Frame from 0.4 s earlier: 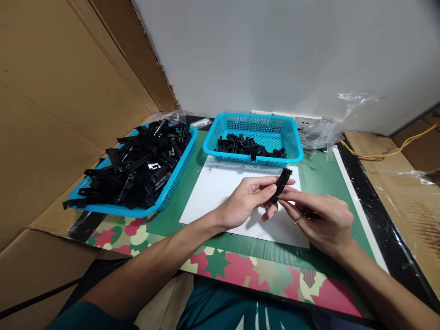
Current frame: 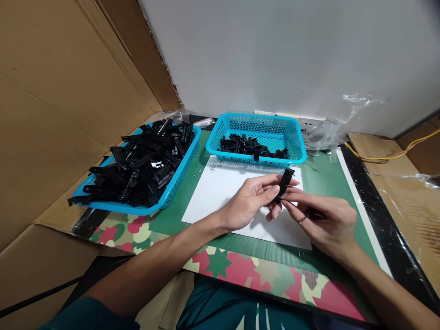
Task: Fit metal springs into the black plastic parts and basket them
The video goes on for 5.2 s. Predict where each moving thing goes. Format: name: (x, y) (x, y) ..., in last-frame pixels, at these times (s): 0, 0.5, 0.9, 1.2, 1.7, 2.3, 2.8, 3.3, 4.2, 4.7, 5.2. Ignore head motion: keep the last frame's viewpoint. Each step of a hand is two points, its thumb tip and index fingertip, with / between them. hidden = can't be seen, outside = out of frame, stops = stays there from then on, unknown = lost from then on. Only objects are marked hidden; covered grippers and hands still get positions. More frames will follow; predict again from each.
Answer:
black plastic part: (284, 184) (284, 187) (288, 195) (291, 196) (289, 204) (284, 207) (284, 207) (290, 194) (272, 171) (284, 175) (283, 180)
thin metal pin tool: (303, 218) (297, 219) (297, 219) (300, 215) (300, 201) (299, 183) (296, 189) (330, 176) (299, 181) (297, 188) hidden
left hand: (288, 187)/(301, 184) (285, 190)/(301, 183) (288, 195)/(303, 199) (292, 208)/(286, 184) (287, 214)/(287, 204) (284, 214)/(280, 210) (285, 212)/(278, 214) (281, 196)/(278, 188) (270, 177)/(273, 176) (288, 194)/(287, 193) (289, 194)/(283, 198)
right hand: (288, 203)/(283, 201) (291, 202)/(281, 202) (301, 202)/(289, 204) (299, 199)/(294, 204) (298, 206)/(292, 210) (290, 190)/(290, 200) (289, 197)/(289, 211) (342, 161)/(328, 162) (297, 183)/(296, 187) (291, 192)/(290, 193) (290, 197)/(280, 196)

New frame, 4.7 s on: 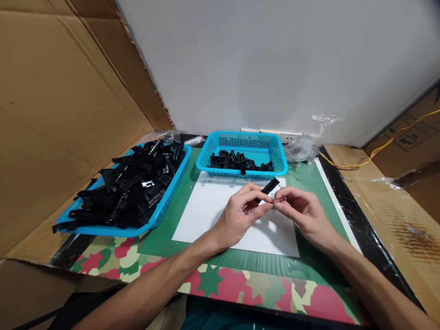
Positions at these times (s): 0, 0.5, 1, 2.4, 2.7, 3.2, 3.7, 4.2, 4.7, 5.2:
black plastic part: (269, 188) (268, 193) (267, 198) (273, 220) (273, 220) (272, 219) (273, 219) (274, 218) (243, 158) hidden
thin metal pin tool: (280, 200) hidden hidden (287, 208) (286, 210) (285, 202) (287, 200) (286, 198) (304, 183) (292, 198)
left hand: (272, 205)/(273, 205) (273, 205)/(269, 209) (273, 209)/(268, 213) (276, 232)/(281, 223) (275, 230)/(281, 222) (275, 231)/(278, 222) (271, 229)/(277, 222) (272, 229)/(278, 221) (239, 160)/(242, 157) (219, 163)/(220, 157)
right hand: (275, 203)/(275, 204) (275, 208)/(266, 208) (274, 213)/(268, 213) (284, 212)/(291, 220) (285, 214)/(294, 224) (291, 201)/(282, 203) (280, 199)/(289, 204) (280, 201)/(285, 207) (295, 188)/(297, 192) (289, 202)/(287, 202)

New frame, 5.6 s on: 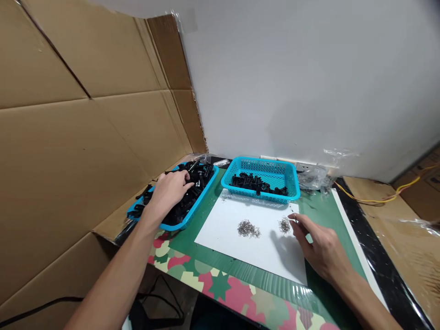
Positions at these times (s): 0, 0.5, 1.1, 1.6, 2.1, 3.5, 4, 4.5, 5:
black plastic part: hidden (169, 170) (229, 158) (235, 141) (268, 179) (272, 209) (274, 213) (272, 210) (272, 206)
left hand: (191, 180)/(188, 180) (172, 170)/(174, 169) (230, 172)/(226, 170) (226, 142)/(216, 143) (268, 197)/(270, 201) (270, 219)/(272, 226) (272, 215)/(269, 227) (273, 219)/(270, 224) (270, 219)/(274, 227)
right hand: (294, 225)/(289, 222) (272, 226)/(269, 232) (263, 233)/(261, 236) (263, 225)/(264, 230) (278, 213)/(278, 218) (277, 224)/(268, 219) (283, 226)/(271, 220) (282, 225)/(273, 221) (277, 224)/(276, 225)

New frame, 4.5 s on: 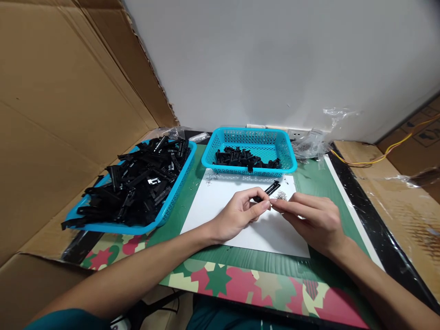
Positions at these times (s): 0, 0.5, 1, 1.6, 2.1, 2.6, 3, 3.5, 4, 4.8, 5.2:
black plastic part: (269, 191) (269, 186) (272, 191) (276, 195) (278, 197) (279, 215) (279, 214) (279, 217) (271, 217) (262, 190) (262, 193)
thin metal pin tool: hidden hidden (287, 221) (286, 224) (284, 215) (282, 208) (281, 203) (284, 191) (281, 200) (290, 183) (286, 186)
left hand: (273, 202)/(268, 207) (269, 203)/(273, 209) (273, 210)/(270, 176) (273, 215)/(279, 184) (269, 205)/(283, 190) (277, 225)/(272, 212) (275, 223)/(270, 215) (274, 223)/(271, 216) (274, 222)/(270, 221) (260, 192)/(259, 189) (263, 196)/(263, 194)
right hand: (282, 206)/(271, 204) (277, 207)/(275, 208) (281, 212)/(275, 211) (278, 214)/(274, 220) (282, 209)/(276, 209) (286, 219)/(282, 222) (287, 199)/(276, 201) (275, 199)/(275, 204) (275, 208)/(275, 218) (284, 185)/(281, 187) (280, 188)/(283, 193)

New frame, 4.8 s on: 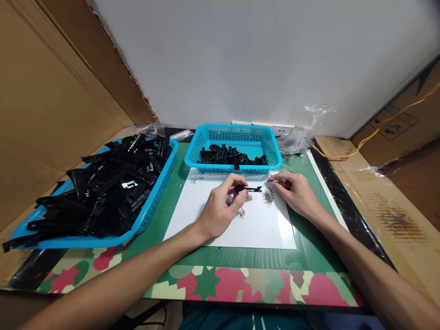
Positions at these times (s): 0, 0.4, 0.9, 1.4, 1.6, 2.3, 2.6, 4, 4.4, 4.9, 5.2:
black plastic part: (249, 189) (250, 192) (253, 186) (256, 192) (255, 191) (253, 191) (261, 200) (258, 211) stops
thin metal pin tool: (276, 181) (273, 183) (278, 180) (277, 187) (277, 190) (276, 202) (287, 192) (276, 204) (275, 205) (274, 192) (278, 186)
left hand: (247, 192)/(246, 188) (250, 196)/(250, 193) (251, 195)/(258, 193) (265, 205)/(264, 207) (264, 208)/(262, 209) (264, 212)/(261, 208) (263, 215)/(264, 191) (264, 224)/(259, 218) (265, 224)/(257, 218) (265, 225)/(256, 219) (262, 221)/(254, 219)
right hand: (270, 183)/(268, 184) (267, 186)/(270, 191) (272, 184)/(274, 187) (260, 198)/(262, 202) (258, 201)/(259, 206) (269, 203)/(266, 204) (278, 195)/(280, 197) (270, 209)/(277, 214) (269, 210)/(274, 215) (274, 193)/(269, 194) (273, 191)/(276, 191)

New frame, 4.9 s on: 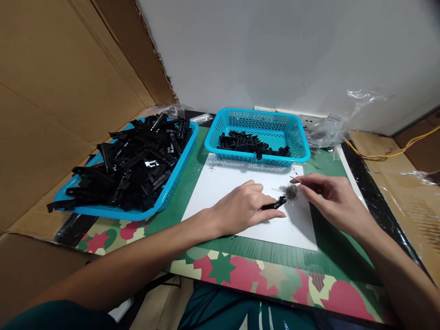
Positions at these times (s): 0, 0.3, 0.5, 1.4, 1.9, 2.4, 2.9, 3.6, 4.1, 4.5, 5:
black plastic part: (276, 204) (276, 206) (277, 205) (278, 176) hidden hidden hidden hidden hidden hidden hidden
black plastic part: hidden hidden hidden hidden hidden hidden hidden (130, 106) (249, 139) (272, 159) (275, 172)
thin metal pin tool: (297, 184) (304, 179) (296, 186) (304, 180) (292, 191) (300, 185) (307, 180) (270, 208) (263, 205) (270, 205) (275, 202)
left hand: (285, 218)/(273, 210) (281, 213)/(270, 210) (281, 214)/(269, 212) (278, 186)/(281, 172) (275, 143)/(264, 144) (224, 115)/(225, 125) (175, 143)/(172, 137) (156, 112)/(141, 110) (260, 145)/(242, 144) (269, 173)/(260, 171) (266, 172)/(264, 171)
right hand: (297, 186)/(290, 186) (298, 183)/(300, 183) (290, 184)/(297, 189) (296, 182)/(297, 184) (290, 192)/(288, 195) (305, 181)/(295, 180) (305, 181)/(297, 181) (274, 207)/(267, 208) (273, 205)/(266, 208) (275, 201)/(270, 208) (277, 198)/(274, 203)

